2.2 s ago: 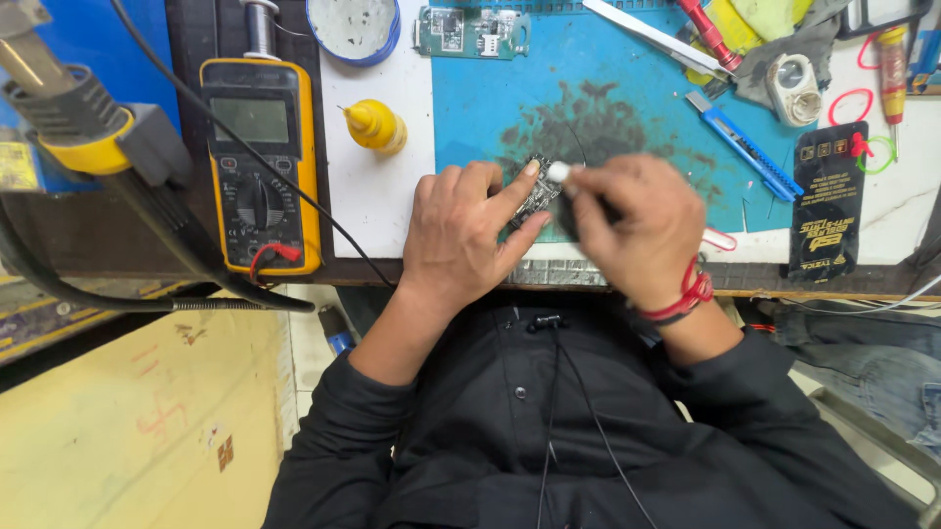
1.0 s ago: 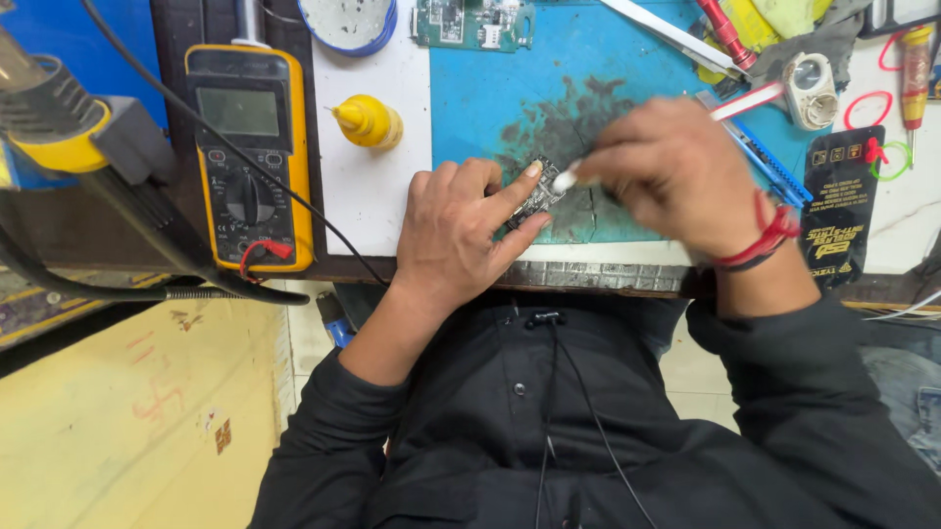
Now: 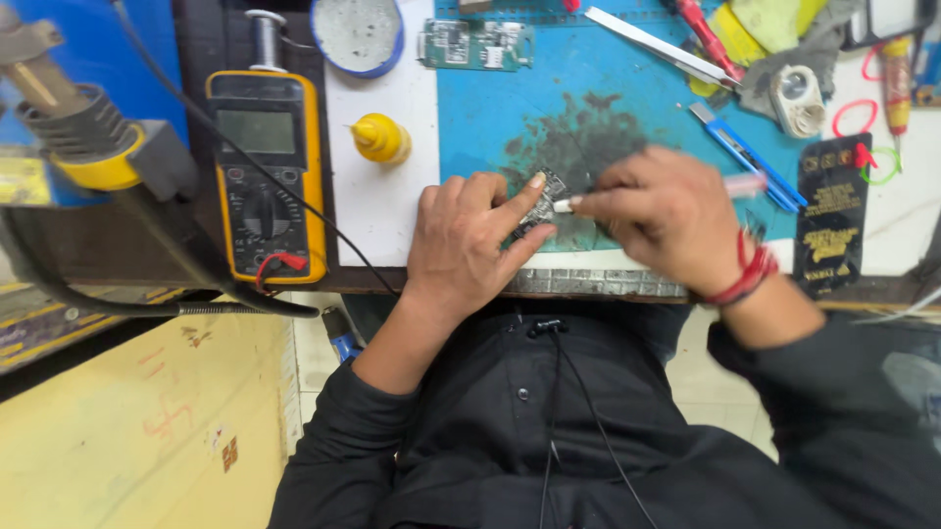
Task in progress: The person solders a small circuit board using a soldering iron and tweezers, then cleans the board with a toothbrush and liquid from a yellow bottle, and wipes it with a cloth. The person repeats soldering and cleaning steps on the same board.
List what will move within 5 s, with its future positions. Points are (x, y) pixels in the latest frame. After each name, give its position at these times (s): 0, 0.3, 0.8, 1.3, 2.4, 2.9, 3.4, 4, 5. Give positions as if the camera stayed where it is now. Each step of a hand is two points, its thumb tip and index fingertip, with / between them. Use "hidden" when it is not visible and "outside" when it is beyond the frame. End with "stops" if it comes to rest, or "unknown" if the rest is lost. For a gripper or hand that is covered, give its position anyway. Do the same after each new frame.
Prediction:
white and red toothbrush: (662, 195) (643, 240) (639, 243) (643, 238) (677, 156) stops
pale green cloth: hidden hidden hidden hidden hidden hidden hidden (559, 184) (545, 210)
right hand: (607, 212)/(575, 204) (578, 224)/(571, 210) (571, 213)/(571, 201) (572, 203)/(575, 195) (548, 270)/(557, 202) (630, 190)/(651, 158) (817, 8)/(816, 17) (567, 201)/(560, 186) (559, 236)/(543, 218)

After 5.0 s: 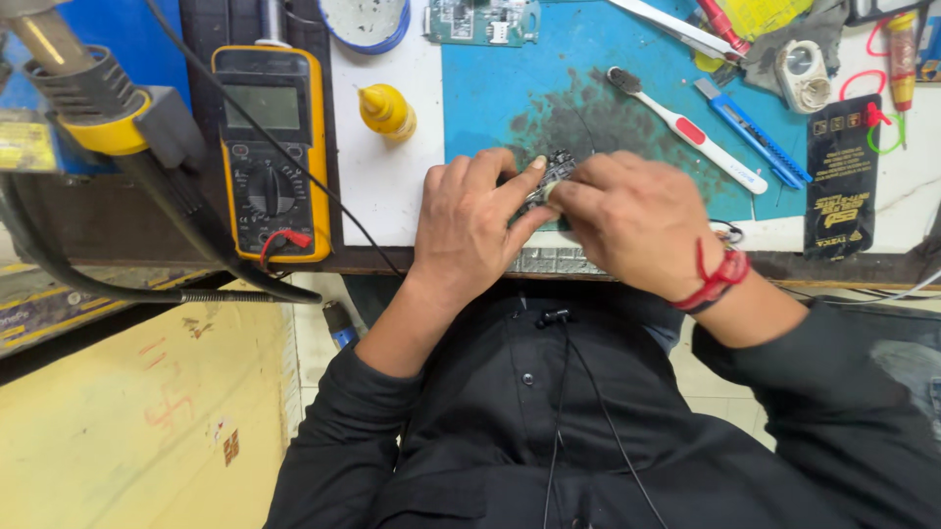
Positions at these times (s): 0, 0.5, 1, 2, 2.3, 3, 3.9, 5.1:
pale green cloth: (550, 191) (553, 185) (651, 172) (558, 179) (581, 209) (586, 209) (578, 186) (584, 208)
right hand: (564, 218)/(548, 199) (563, 217)/(552, 196) (659, 147)/(663, 161) (558, 187)/(570, 182) (559, 209)/(570, 200) (570, 215)/(578, 208) (588, 200)/(593, 188) (587, 235)/(595, 226)

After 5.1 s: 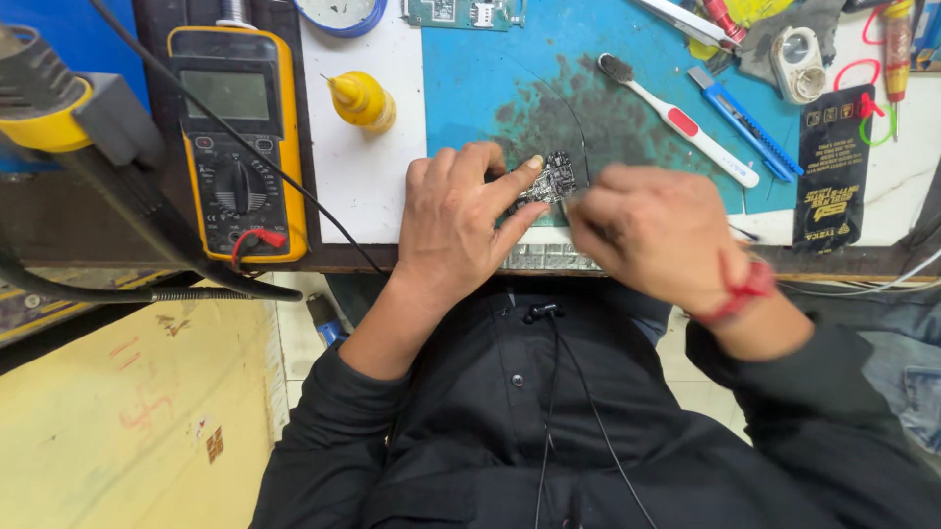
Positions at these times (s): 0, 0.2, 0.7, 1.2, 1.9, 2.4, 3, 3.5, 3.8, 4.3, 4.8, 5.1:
pale green cloth: (573, 201) (568, 189) (559, 205) (584, 203) (568, 171) (572, 208) (587, 201) (542, 192) (549, 200) (551, 197) (556, 196) (559, 204)
left hand: (541, 213)/(537, 164) (542, 209)/(536, 160) (542, 210)/(536, 161) (541, 209)/(537, 162) (540, 211)/(534, 165) (541, 206)/(528, 160) (531, 227)/(534, 124) (539, 230)/(519, 116) (543, 231)/(524, 120) (549, 235)/(529, 126) (541, 234)/(529, 129) (541, 234)/(532, 129)
right hand: (576, 230)/(585, 220) (575, 216)/(575, 199) (565, 222)/(567, 209) (566, 196)/(576, 194) (564, 173)/(574, 170) (583, 216)/(585, 209) (600, 201)/(606, 186) (539, 194)/(543, 189) (546, 208)/(552, 201) (553, 215)/(552, 198) (546, 198)/(559, 193) (546, 204)/(557, 195)

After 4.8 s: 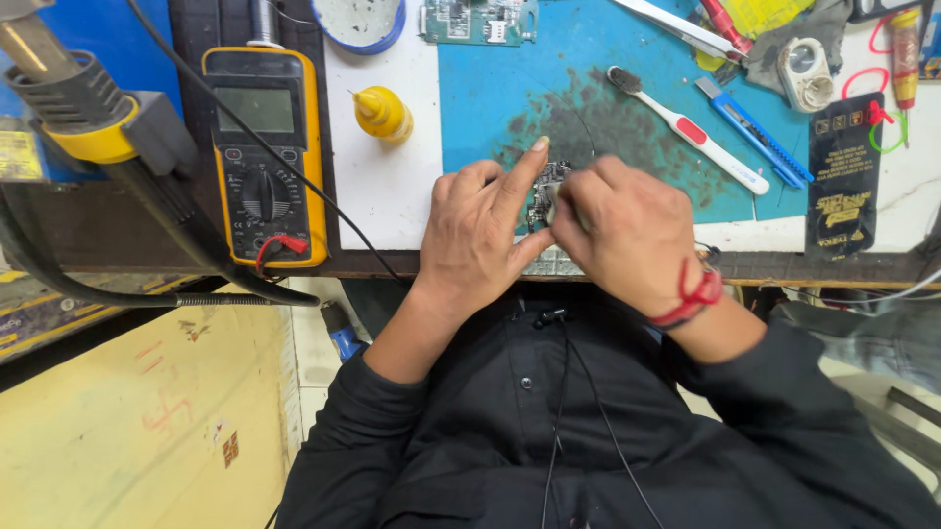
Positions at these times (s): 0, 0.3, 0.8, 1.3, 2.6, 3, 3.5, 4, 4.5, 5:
pale green cloth: (566, 204) (570, 212) (555, 191) (563, 204) (556, 207) (558, 221) (566, 227) (573, 234) (580, 240) (546, 186)
right hand: (557, 206)/(569, 201) (557, 212)/(568, 203) (561, 189)/(571, 184) (563, 200)/(577, 195) (563, 198)/(572, 193) (559, 214)/(564, 208) (542, 201)/(546, 194) (550, 228)/(546, 219) (588, 244)/(583, 233) (559, 199)/(563, 191)

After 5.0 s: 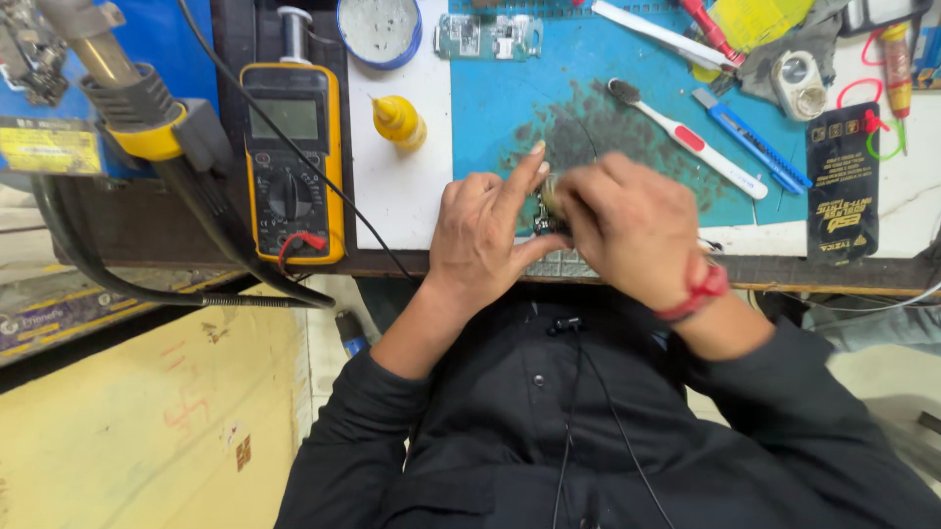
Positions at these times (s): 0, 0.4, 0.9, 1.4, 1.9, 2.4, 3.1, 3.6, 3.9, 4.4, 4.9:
pale green cloth: (553, 194) (547, 202) (557, 228) (550, 200) (847, 21) (907, 29) stops
metal tweezers: (665, 37) (665, 37) (665, 37) (665, 37) (665, 37) (656, 33) (639, 201) (650, 226) stops
right hand: (565, 205)/(569, 197) (553, 200)/(562, 195) (561, 226)/(566, 222) (558, 201)/(563, 196) (818, 110)/(850, 54) (668, 66)/(673, 44) (619, 206)/(629, 197) (621, 224)/(631, 218) stops

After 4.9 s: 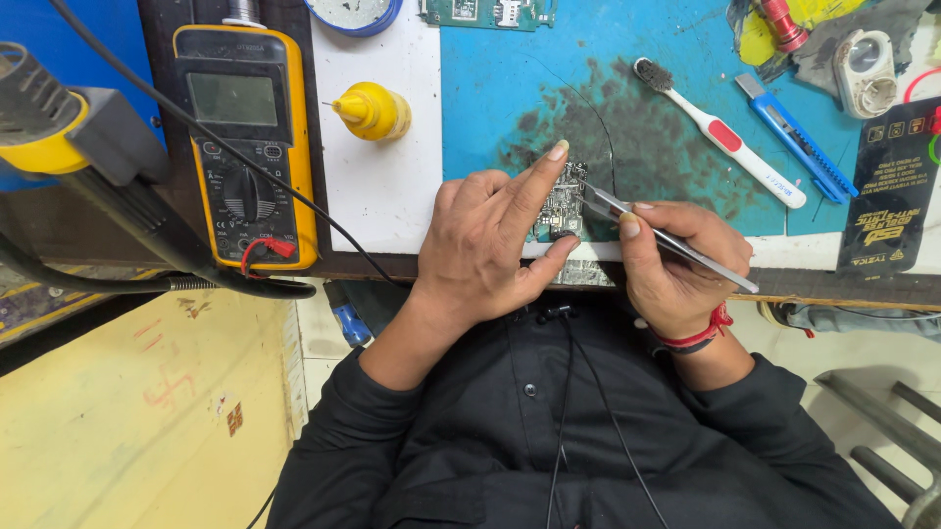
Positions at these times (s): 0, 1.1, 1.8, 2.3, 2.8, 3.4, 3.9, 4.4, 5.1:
small dark circuit board: (563, 201) (571, 194) (569, 187) stops
metal tweezers: (670, 241) (677, 256) (422, 352) (435, 350) (413, 373) (383, 377) (432, 215) (456, 205) (467, 210)
dark grey soldering iron: hidden hidden hidden hidden hidden outside (731, 212) (767, 237) (659, 252)
left hand: (571, 242)/(556, 145) (585, 239)/(576, 168) (473, 287)/(454, 275) (503, 302)/(485, 285) (497, 312)/(477, 294) (402, 348)/(378, 324) (491, 186)/(484, 166) (506, 193)/(494, 173) (530, 186)/(516, 180)
right hand: (630, 213)/(643, 208) (616, 220)/(643, 212) (410, 176)/(424, 46) unknown

